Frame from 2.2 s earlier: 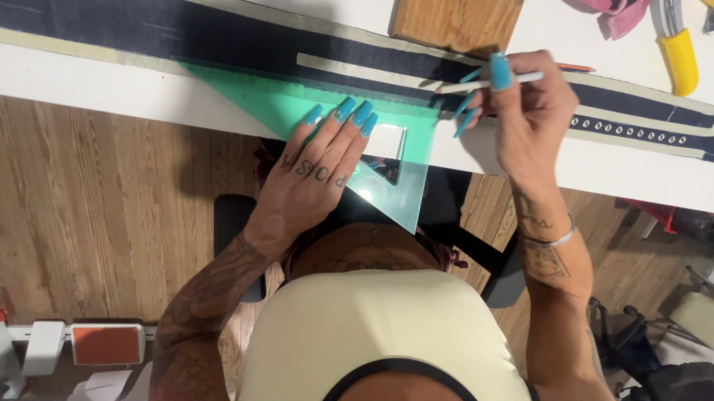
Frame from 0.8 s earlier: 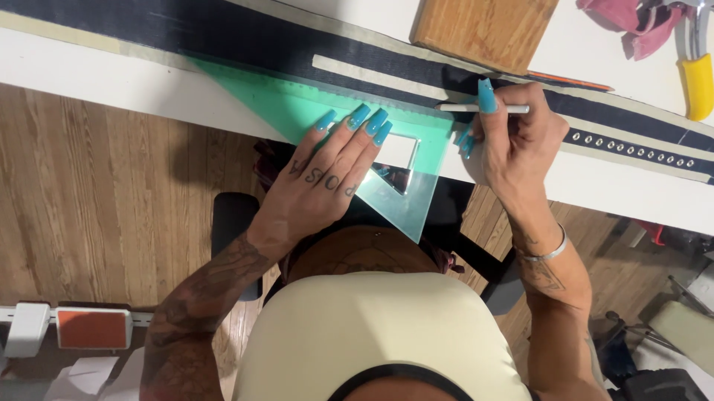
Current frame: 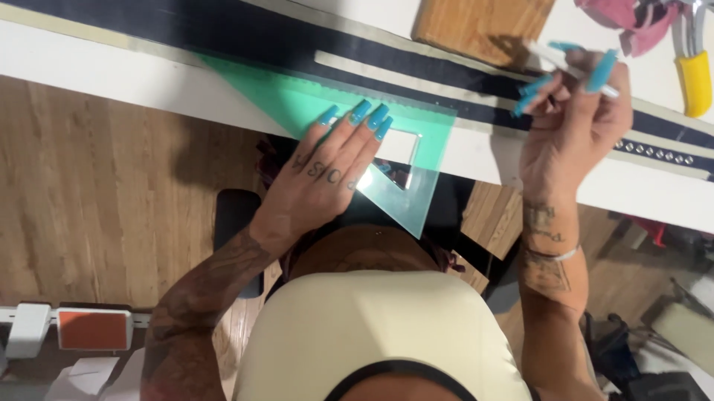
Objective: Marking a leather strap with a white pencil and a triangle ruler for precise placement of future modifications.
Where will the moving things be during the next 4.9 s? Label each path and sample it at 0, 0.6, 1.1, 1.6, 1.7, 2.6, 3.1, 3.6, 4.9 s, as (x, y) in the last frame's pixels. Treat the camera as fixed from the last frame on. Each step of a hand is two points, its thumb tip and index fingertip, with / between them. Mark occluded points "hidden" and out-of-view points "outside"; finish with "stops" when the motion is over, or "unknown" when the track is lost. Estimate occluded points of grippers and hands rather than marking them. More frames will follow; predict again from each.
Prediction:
green triangle ruler: (358, 130) (356, 129) (357, 130) (355, 133) (359, 131) (362, 134) (357, 142) (368, 141) (353, 131)
white pencil: (571, 69) (475, 98) (468, 100) (460, 113) (469, 106) (621, 91) (671, 154) (654, 147) (638, 138)
left hand: (371, 146)/(374, 138) (372, 152)/(376, 136) (370, 153)/(376, 137) (369, 150)/(373, 138) (368, 147)/(372, 140) (372, 161)/(379, 143) (364, 167)/(376, 150) (382, 166)/(388, 147) (369, 153)/(380, 141)
right hand: (588, 81)/(574, 67) (485, 87)/(474, 94) (475, 90)/(464, 95) (462, 108)/(464, 107) (475, 102)/(471, 102) (650, 111)/(630, 86) (674, 181)/(685, 153) (664, 171)/(659, 136) (649, 165)/(641, 127)

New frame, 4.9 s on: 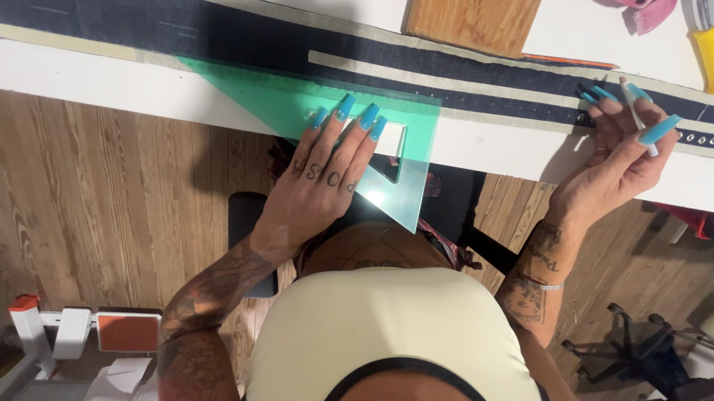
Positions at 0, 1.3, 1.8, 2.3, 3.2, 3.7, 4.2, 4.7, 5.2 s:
white pencil: (638, 116) (641, 118) (639, 118) (635, 118) (639, 117) (642, 115) (594, 46) (442, 82) (438, 86)
left hand: (364, 148)/(371, 135) (367, 151)/(378, 136) (371, 154)/(374, 139) (371, 159)/(370, 140) (371, 157)/(373, 139) (369, 159)/(375, 140) (366, 157)/(368, 140) (370, 159)/(365, 137) (370, 162)/(364, 138)
right hand: (649, 143)/(642, 104) (653, 137)/(643, 108) (649, 139)/(645, 105) (645, 141)/(639, 106) (652, 143)/(644, 106) (653, 140)/(645, 102) (613, 69)/(588, 39) (451, 72)/(436, 77) (444, 74)/(432, 81)

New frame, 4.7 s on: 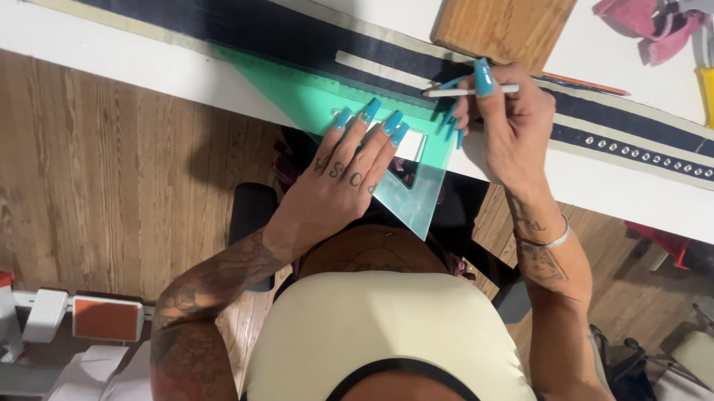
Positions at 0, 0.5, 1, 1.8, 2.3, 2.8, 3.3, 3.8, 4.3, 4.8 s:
white pencil: (471, 91) (467, 95) (469, 94) (455, 108) (527, 73) (465, 101) (461, 111) (487, 99) (467, 96) (453, 97)
right hand: (482, 82)/(465, 86) (476, 84)/(461, 90) (481, 80)/(464, 89) (449, 101)/(456, 101) (550, 69)/(532, 67) (467, 95)/(464, 95) (461, 111)/(465, 110) (489, 100)/(488, 98) (473, 90)/(472, 93) (453, 94)/(454, 94)

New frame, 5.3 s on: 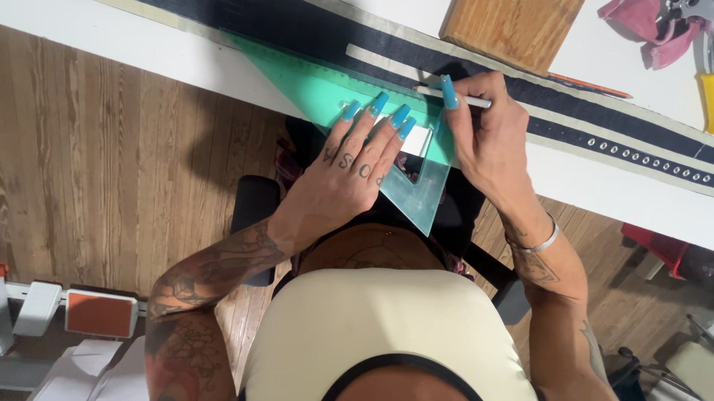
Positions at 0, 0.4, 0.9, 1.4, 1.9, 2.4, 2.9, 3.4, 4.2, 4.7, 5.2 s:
white pencil: (453, 97) (455, 93) (465, 78) (443, 83) (439, 88) (444, 86) (432, 75) (425, 78) (471, 56) (411, 70) (403, 70)
left hand: (400, 156)/(398, 133) (397, 157)/(398, 133) (397, 160)/(398, 135) (388, 155)/(396, 135) (388, 155)/(398, 134) (392, 160)/(398, 137) (384, 158)/(397, 136) (383, 153)/(395, 134) (385, 160)/(397, 141) stops
right hand: (452, 94)/(457, 95) (456, 94)/(458, 88) (465, 73)/(465, 75) (442, 77)/(443, 81) (436, 85)/(441, 89) (442, 85)/(442, 81) (431, 70)/(435, 73) (419, 73)/(423, 75) (466, 55)/(467, 52) (408, 62)/(411, 69) (398, 64)/(402, 70)

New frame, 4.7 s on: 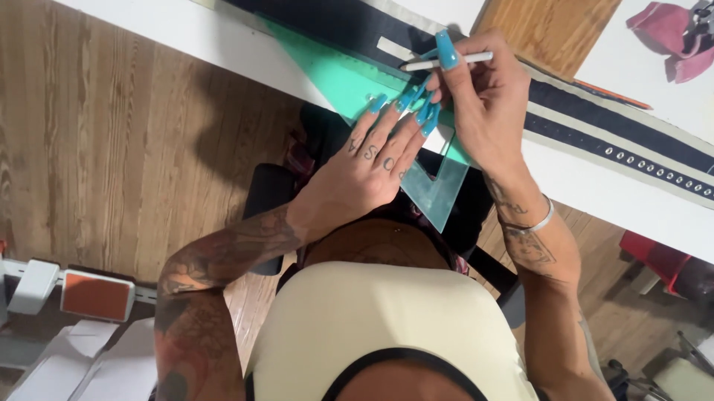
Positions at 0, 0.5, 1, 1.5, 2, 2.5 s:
white pencil: (446, 62) (438, 62) (436, 71) (453, 59) (422, 58) (419, 61)
right hand: (446, 54)/(446, 62) (434, 56)/(436, 63) (430, 70)/(431, 69) (458, 51)/(454, 55) (420, 51)/(421, 59) (413, 57)/(418, 61)

